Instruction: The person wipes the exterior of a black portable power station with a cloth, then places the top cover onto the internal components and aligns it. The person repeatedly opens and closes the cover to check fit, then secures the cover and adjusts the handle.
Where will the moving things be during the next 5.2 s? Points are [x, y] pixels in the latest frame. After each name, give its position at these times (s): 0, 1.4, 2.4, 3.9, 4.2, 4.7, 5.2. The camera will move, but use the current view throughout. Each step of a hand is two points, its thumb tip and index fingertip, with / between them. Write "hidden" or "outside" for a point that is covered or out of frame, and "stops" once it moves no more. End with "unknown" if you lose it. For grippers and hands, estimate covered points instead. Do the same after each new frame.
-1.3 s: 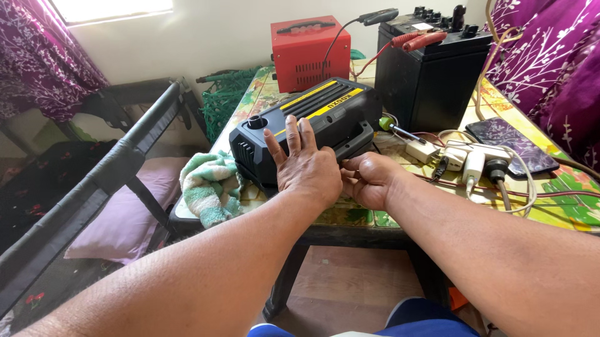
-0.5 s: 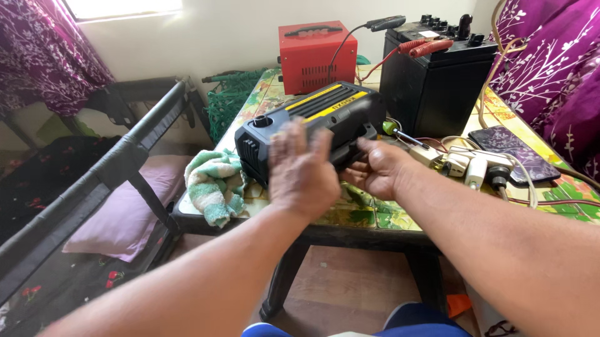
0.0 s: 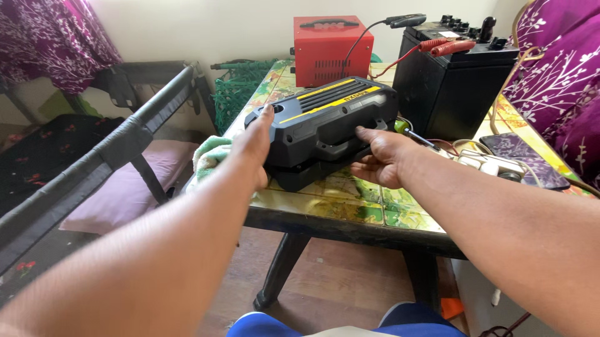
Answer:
black and yellow portable power station: [321, 127] [324, 129] [328, 130] [333, 130] [328, 129] stops
left hand: [268, 108]/[249, 131] [287, 122]/[266, 120] [288, 114]/[286, 124] [271, 126]/[286, 133] [245, 122]/[284, 126] [267, 122]/[290, 132] [267, 107]/[265, 122]
right hand: [358, 127]/[354, 149] [359, 164]/[362, 139] [339, 177]/[337, 153] [332, 177]/[349, 161] [332, 169]/[338, 157] stops

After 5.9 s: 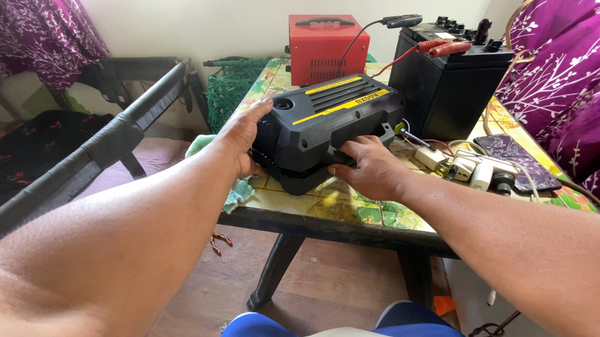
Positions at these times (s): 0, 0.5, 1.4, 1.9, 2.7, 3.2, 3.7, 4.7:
black and yellow portable power station: [326, 127] [324, 128] [328, 128] [328, 128] [319, 125] [315, 118] stops
left hand: [271, 99]/[276, 115] [273, 108]/[269, 124] [276, 113]/[272, 122] [307, 120]/[295, 142] [283, 116]/[267, 135] [274, 122]/[242, 112] [261, 116]/[259, 125] [249, 129]/[252, 140]
right hand: [333, 172]/[333, 153] [337, 179]/[336, 154] [339, 179]/[334, 154] [341, 180]/[343, 154] [363, 132]/[365, 147] [359, 141]/[370, 131] [315, 180]/[324, 141] [308, 168]/[317, 140]

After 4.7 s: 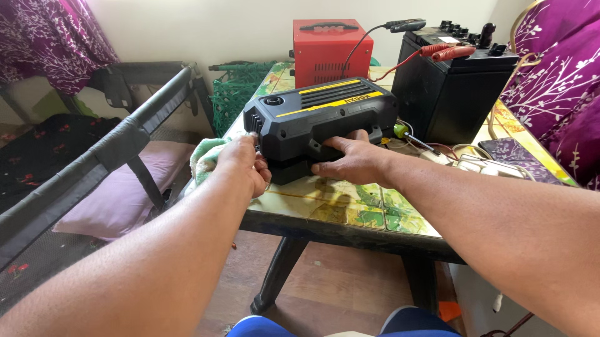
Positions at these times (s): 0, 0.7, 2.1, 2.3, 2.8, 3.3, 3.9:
left hand: [253, 133]/[256, 144] [263, 108]/[247, 124] [274, 113]/[268, 117] [275, 114]/[269, 115] [287, 117]/[280, 141] [279, 115]/[270, 133] [273, 107]/[262, 131]
right hand: [312, 172]/[321, 143] [321, 172]/[326, 149] [319, 176]/[332, 149] [324, 180]/[333, 154] [382, 132]/[389, 144] [372, 129]/[362, 150] [371, 134]/[357, 149]

